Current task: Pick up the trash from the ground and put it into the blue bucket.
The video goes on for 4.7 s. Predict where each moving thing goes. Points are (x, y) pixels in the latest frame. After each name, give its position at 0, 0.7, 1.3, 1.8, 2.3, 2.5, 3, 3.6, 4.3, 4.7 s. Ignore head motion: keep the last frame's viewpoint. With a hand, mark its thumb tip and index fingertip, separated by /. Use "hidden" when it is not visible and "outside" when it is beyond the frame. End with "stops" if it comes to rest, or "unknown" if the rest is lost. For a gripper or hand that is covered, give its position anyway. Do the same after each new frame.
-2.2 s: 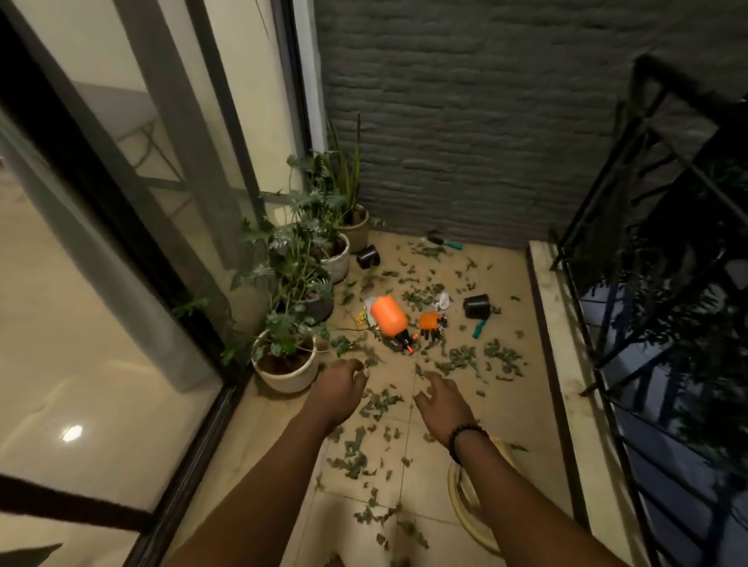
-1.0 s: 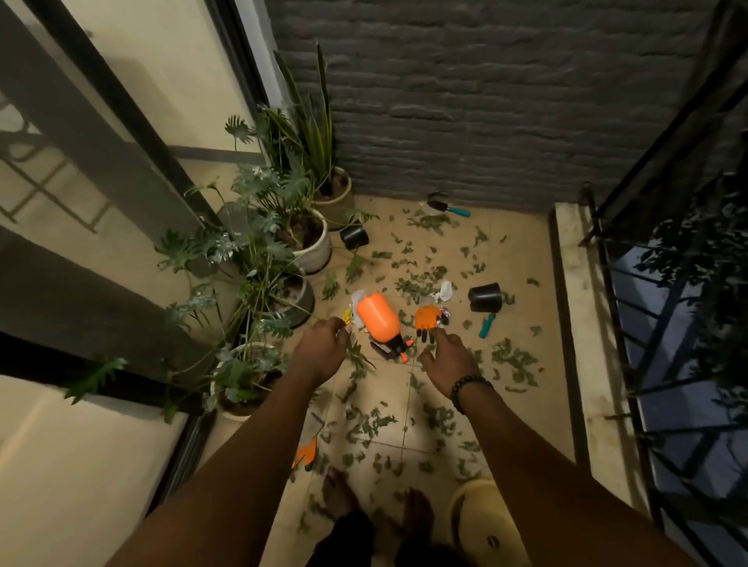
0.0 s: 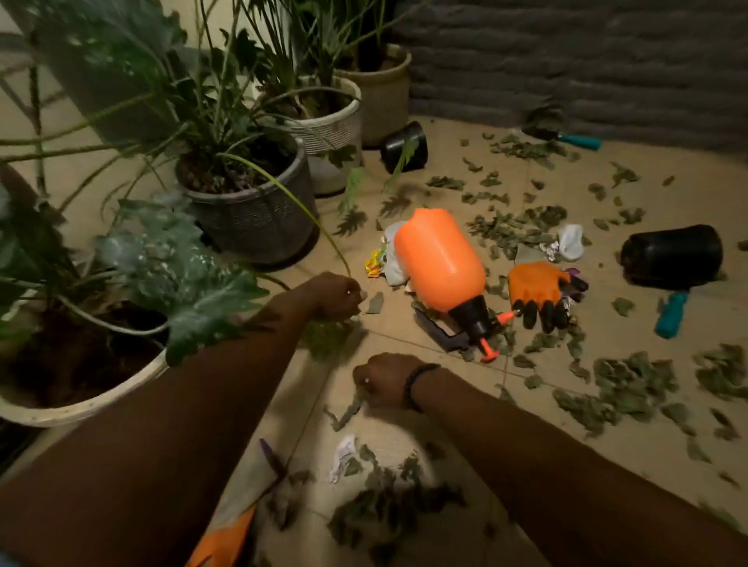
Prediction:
orange pump sprayer: (444, 269) (444, 269) (438, 263) (380, 234) (298, 261) (295, 272) stops
small white paper scrap: (342, 457) (348, 360) (353, 272) (356, 200) (351, 244) hidden hidden hidden hidden hidden
crumpled cream paper: hidden hidden hidden hidden (423, 283) (406, 277) (351, 231) (341, 250) hidden hidden
translucent white plastic bag: (393, 253) (393, 253) (393, 253) (393, 253) (393, 253) (393, 253) (393, 253) (421, 251) (314, 253) (327, 253)
yellow candy wrapper: (375, 263) (375, 263) (375, 263) (375, 263) (375, 263) (375, 263) (375, 263) (375, 263) (361, 259) (377, 283)
left hand: (365, 291)/(356, 297) (363, 217)/(366, 244) (365, 219)/(371, 213) (353, 198)/(362, 191) (350, 236)/(353, 238) (361, 251)/(360, 251) (342, 225)/(357, 234) (328, 226)/(344, 237) (312, 245)/(313, 231) (313, 220)/(323, 235)
right hand: (369, 396)/(368, 385) (370, 304)/(366, 315) (432, 256)/(472, 229) (364, 247)/(419, 237) (326, 284)/(345, 279) (410, 280)/(413, 269) (347, 255)/(347, 250) (430, 255)/(428, 249) (363, 255)/(352, 246) (384, 276)/(383, 273)

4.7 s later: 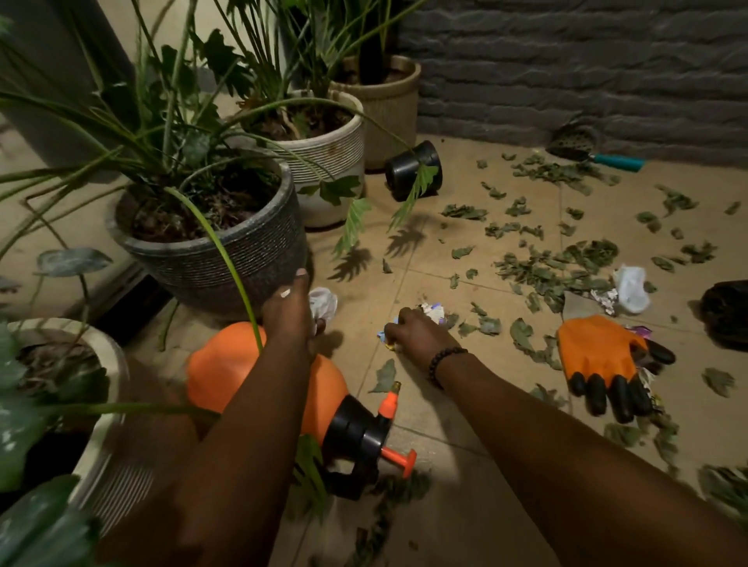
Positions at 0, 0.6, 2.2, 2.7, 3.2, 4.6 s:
orange and grey gardening glove: (601, 355) (601, 355) (601, 355) (591, 344) (583, 335) (393, 312)
translucent white plastic bag: (321, 305) (345, 295) hidden hidden hidden hidden
yellow candy wrapper: (385, 337) (344, 271) (423, 210) (434, 236) (487, 215) hidden
white printed wrapper: (431, 312) hidden (464, 248) (474, 275) (524, 250) (569, 288)
orange and silver wrapper: (649, 388) (649, 388) hidden hidden hidden (560, 239)
left hand: (301, 271)/(315, 288) (333, 251)/(342, 264) (472, 196)/(473, 209) (463, 246)/(465, 249) (516, 222)/(514, 231) (568, 216)/(585, 255)
right hand: (395, 336)/(393, 330) (366, 262)/(355, 257) (490, 184)/(453, 198) unknown

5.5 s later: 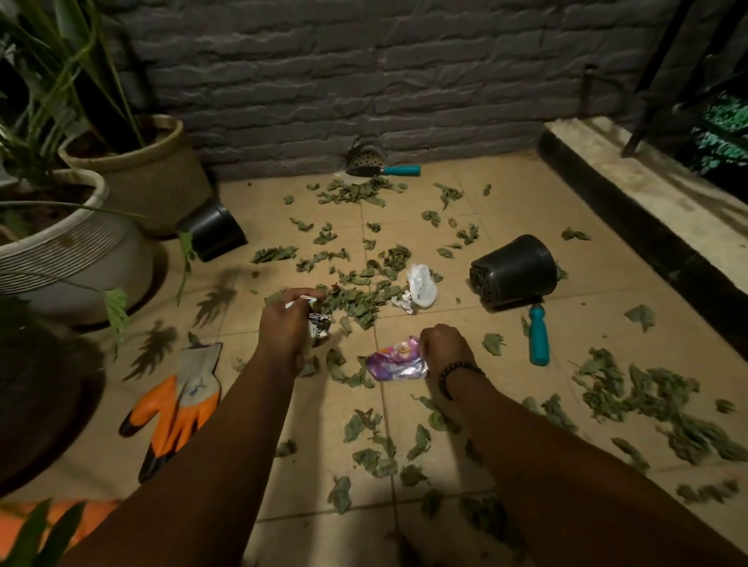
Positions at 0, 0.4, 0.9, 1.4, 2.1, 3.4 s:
white printed wrapper: (317, 324) (311, 335) (312, 321) (300, 329) (286, 339) hidden
purple and pink foil wrapper: (397, 361) (328, 310) (316, 308) (305, 306) (288, 317) hidden
crumpled white tissue: (422, 285) (422, 285) (422, 285) (419, 284) (409, 343) (362, 264)
left hand: (305, 307)/(325, 296) (299, 261)/(337, 301) (302, 265)/(320, 277) (290, 294)/(289, 296) (271, 303)/(273, 303) (365, 195)/(397, 206)
right hand: (431, 351)/(425, 344) (341, 304)/(338, 299) (308, 293)/(305, 288) (423, 306)/(418, 281) (402, 315)/(394, 294) (376, 207)/(384, 212)

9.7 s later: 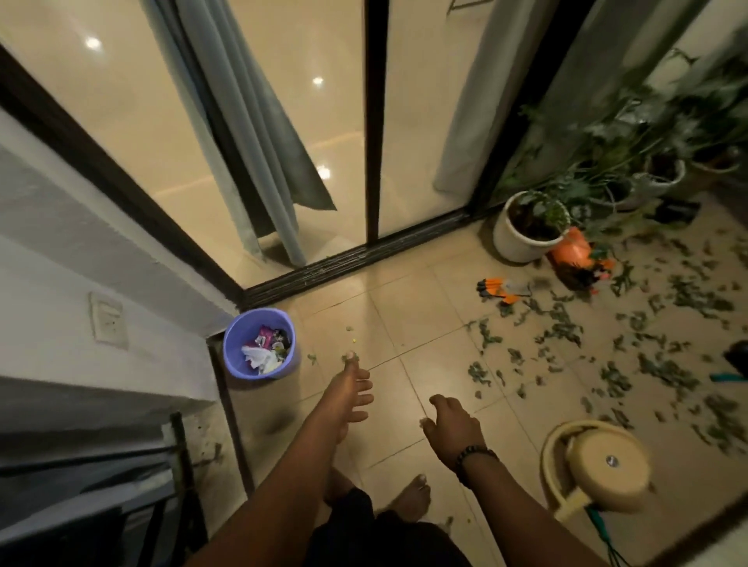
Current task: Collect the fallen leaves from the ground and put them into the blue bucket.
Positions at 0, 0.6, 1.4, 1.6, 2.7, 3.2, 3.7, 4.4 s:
handful of fallen green leaves: hidden hidden (358, 353) (358, 353) hidden (348, 332) (350, 329) (353, 324)
left hand: (351, 352)/(371, 376) (464, 346)/(466, 376) (352, 333)/(359, 354) (338, 338)/(344, 355) (337, 321)/(341, 325) (311, 304)/(326, 318) (311, 305)/(325, 317) (347, 301)/(361, 312)
right hand: (424, 415)/(430, 398) (518, 443)/(517, 432) (416, 408)/(420, 395) (395, 388)/(393, 375) (339, 328)/(339, 322) (356, 334)/(351, 328) (311, 375)/(303, 364) (356, 318)/(353, 314)

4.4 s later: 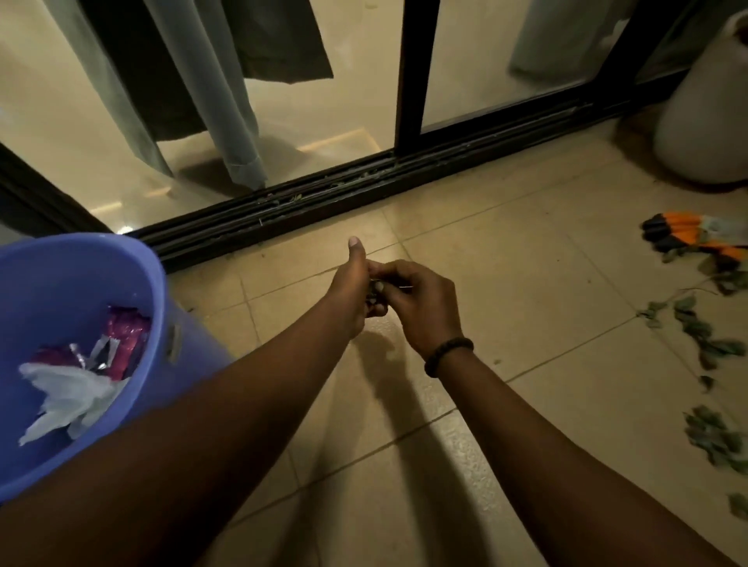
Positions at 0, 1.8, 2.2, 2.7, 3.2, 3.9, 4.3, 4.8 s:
handful of fallen green leaves: (374, 293) hidden hidden hidden hidden hidden outside outside
left hand: (356, 240)/(394, 272) (516, 247)/(531, 274) (615, 323)/(614, 358) (690, 375)/(687, 415) (676, 406)/(673, 448) outside outside outside
right hand: (383, 282)/(372, 267) (542, 418)/(530, 399) (686, 518)/(706, 511) outside outside/(714, 556) outside outside outside

